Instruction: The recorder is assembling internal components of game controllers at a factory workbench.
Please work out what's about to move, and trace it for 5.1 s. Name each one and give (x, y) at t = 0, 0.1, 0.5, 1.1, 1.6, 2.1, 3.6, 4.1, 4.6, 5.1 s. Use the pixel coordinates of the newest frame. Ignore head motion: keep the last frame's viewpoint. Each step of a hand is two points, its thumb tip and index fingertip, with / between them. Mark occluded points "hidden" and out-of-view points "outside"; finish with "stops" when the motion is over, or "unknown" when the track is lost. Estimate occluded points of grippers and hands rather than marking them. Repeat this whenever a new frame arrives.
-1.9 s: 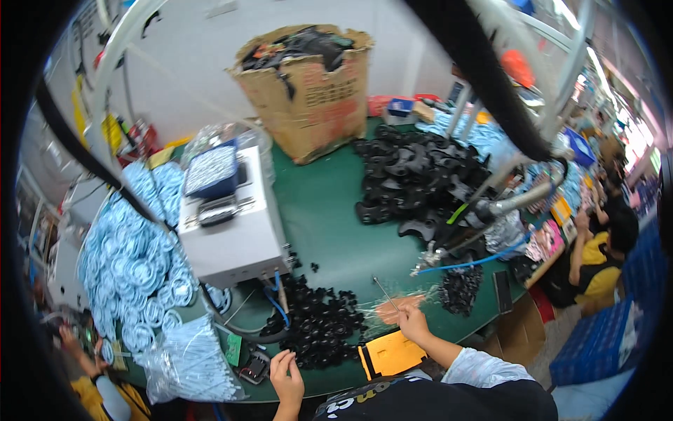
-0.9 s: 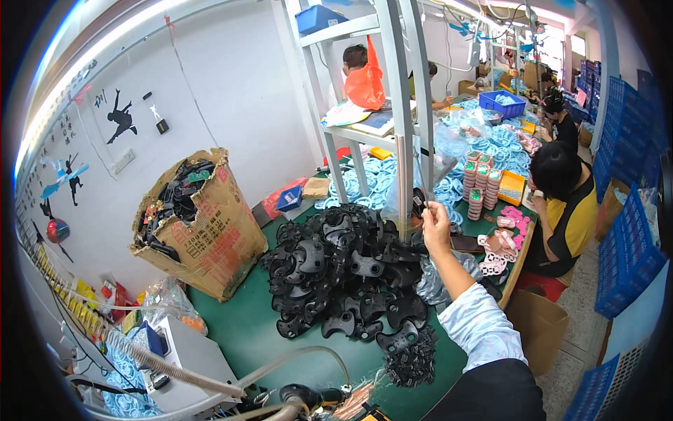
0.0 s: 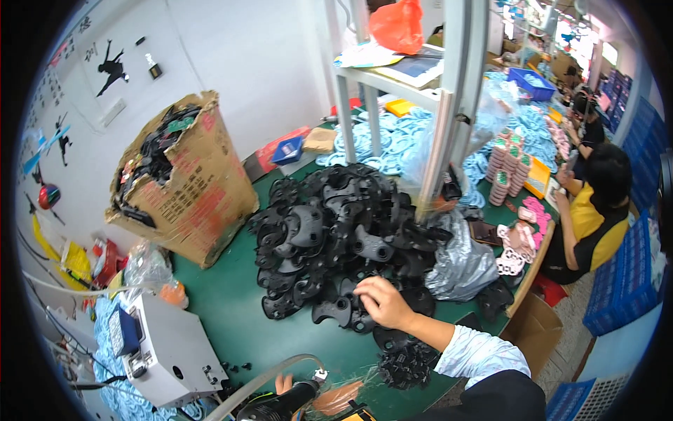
pile of black controller shells: (342, 244) (342, 244) (350, 234) (349, 237) (357, 247) (371, 245) (363, 282) (353, 287) (367, 292) (382, 296)
left hand: (305, 387)/(296, 381) (314, 371)/(288, 350) unknown
right hand: (364, 297)/(360, 293) (357, 299)/(351, 295) (283, 232)/(280, 226) (273, 248)/(272, 232) (331, 312)/(325, 302) (298, 212)/(300, 191) (332, 237)/(334, 220) (289, 250)/(282, 238) (315, 309)/(305, 308) (362, 269)/(349, 265)

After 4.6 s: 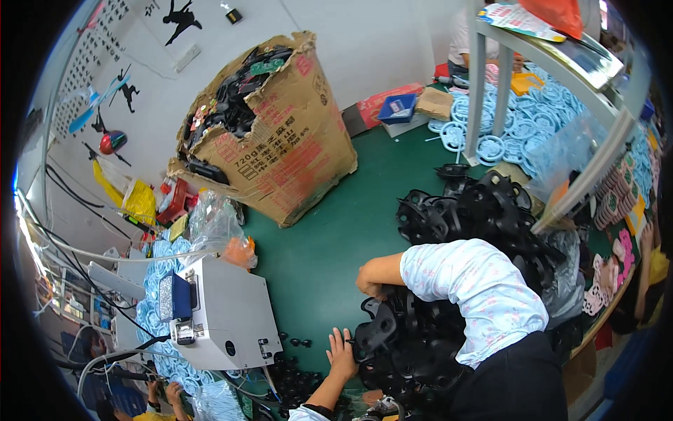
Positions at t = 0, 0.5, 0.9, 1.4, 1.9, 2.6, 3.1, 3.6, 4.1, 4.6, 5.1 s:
pile of black controller shells: (447, 289) (471, 312) (474, 315) (470, 329) (452, 326) stops
left hand: (362, 364)/(344, 330) (366, 356)/(346, 323) (391, 345)/(375, 314) (393, 341)/(389, 313) (353, 376)/(352, 357) (338, 396)/(340, 388) (316, 407)/(316, 398) outside/(308, 419) (312, 415)/(313, 406) (321, 420)/(324, 409) (322, 415)/(324, 404)
right hand: (388, 299)/(377, 293) (458, 276)/(443, 267) (510, 277)/(495, 258) (502, 331)/(502, 302) (477, 420)/(511, 399) (477, 412)/(493, 399) (318, 405)/(311, 388) (316, 337)/(307, 319) (278, 210)/(277, 199) (270, 143)/(263, 106) (261, 145)/(263, 112)

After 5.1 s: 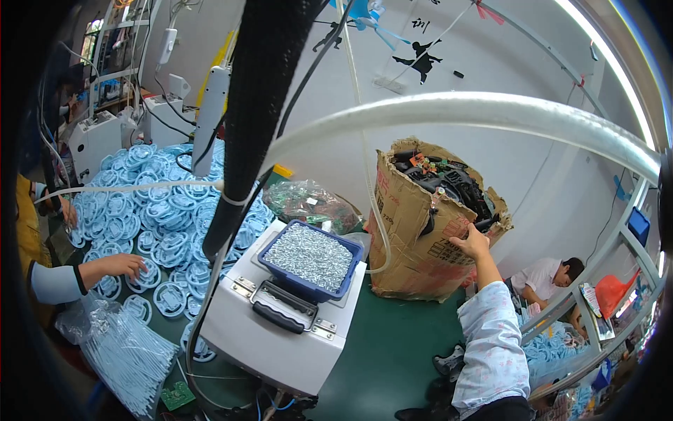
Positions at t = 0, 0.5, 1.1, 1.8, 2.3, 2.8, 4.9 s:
large torn cardboard box of controller parts: (433, 221) (434, 221) (430, 221) (432, 227) (436, 229) (465, 228) (489, 258)
left hand: outside outside outside outside outside outside (381, 312)/(375, 308)
right hand: (451, 240)/(467, 224) (458, 243)/(467, 228) (451, 244)/(460, 237) (449, 250)/(458, 247) (446, 272)/(462, 273) (440, 306)/(449, 306) (432, 356)/(429, 341)

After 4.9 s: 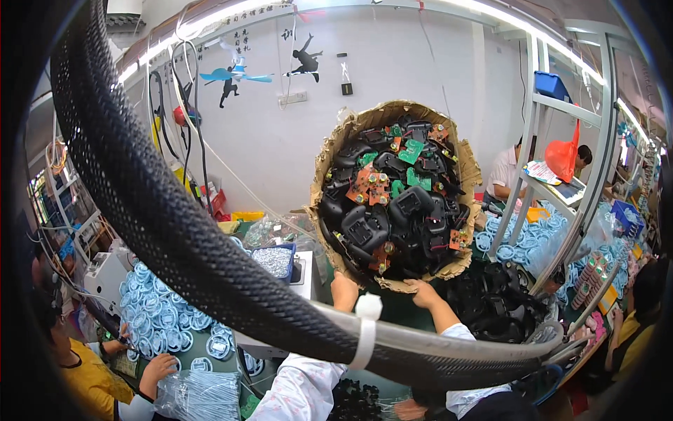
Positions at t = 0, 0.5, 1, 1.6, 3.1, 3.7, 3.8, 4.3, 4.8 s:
large torn cardboard box of controller parts: (394, 198) (372, 195) (406, 180) (402, 182) (356, 215) (407, 182) stops
left hand: (344, 277)/(340, 277) (339, 277)/(325, 271) (363, 244)/(325, 261) (396, 268)/(377, 235) (372, 256)/(364, 240) (370, 264)/(362, 249) (370, 265)/(361, 251) (373, 265)/(368, 255) (386, 275)/(385, 269)
right hand: (414, 290)/(404, 280) (457, 234)/(450, 236) (454, 245)/(450, 245) (453, 259)/(450, 257) (451, 264)/(450, 262) (440, 260)/(437, 259) (439, 262)/(436, 261) (449, 270)/(444, 269) (458, 283)/(452, 282)

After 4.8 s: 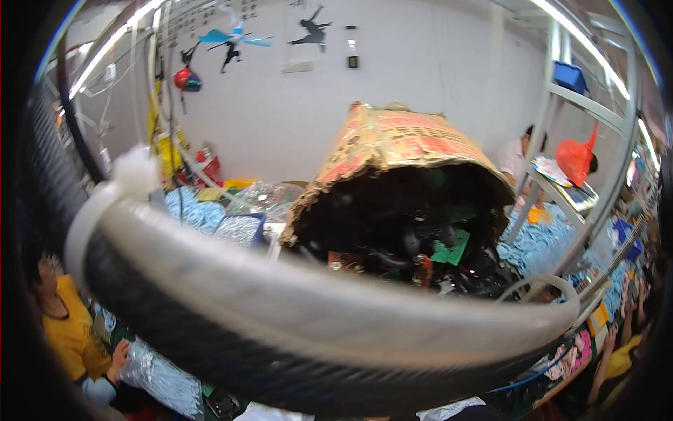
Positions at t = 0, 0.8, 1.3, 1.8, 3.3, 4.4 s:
black game controller body: hidden (379, 325) (370, 327) (341, 332) hidden hidden
left hand: (379, 305)/(378, 296) (348, 303)/(365, 306) (340, 313)/(358, 322) (319, 330)/(330, 338) outside/(282, 420) outside
right hand: (456, 301)/(450, 298) (426, 308)/(416, 304) (415, 311)/(405, 309) (368, 321)/(379, 328) outside outside

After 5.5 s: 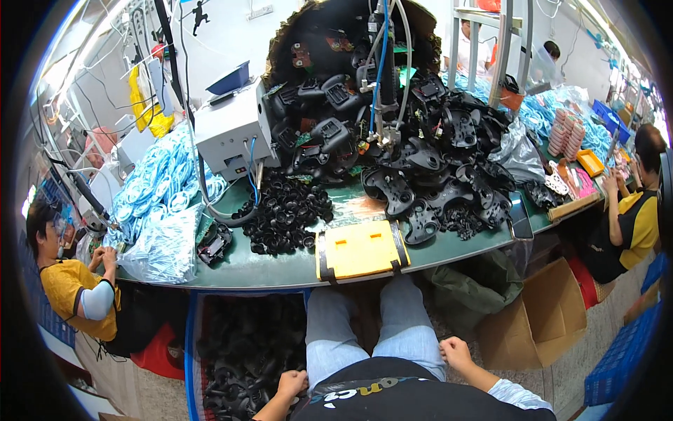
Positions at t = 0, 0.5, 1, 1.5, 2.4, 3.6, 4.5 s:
hanging electric screwdriver with blue hose: (386, 72) (386, 72) (386, 72) (386, 72) (389, 48) hidden (397, 79)
left hand: (309, 371)/(309, 379) (319, 353)/(322, 362) (335, 333)/(345, 345) (315, 345)/(320, 355) (324, 299)/(330, 293) (355, 228)/(351, 224) (321, 222)/(325, 214)
right hand: (435, 347)/(435, 349) (440, 340)/(431, 351) (449, 333)/(443, 344) (431, 331)/(427, 339) (389, 59)/(388, 60) unknown

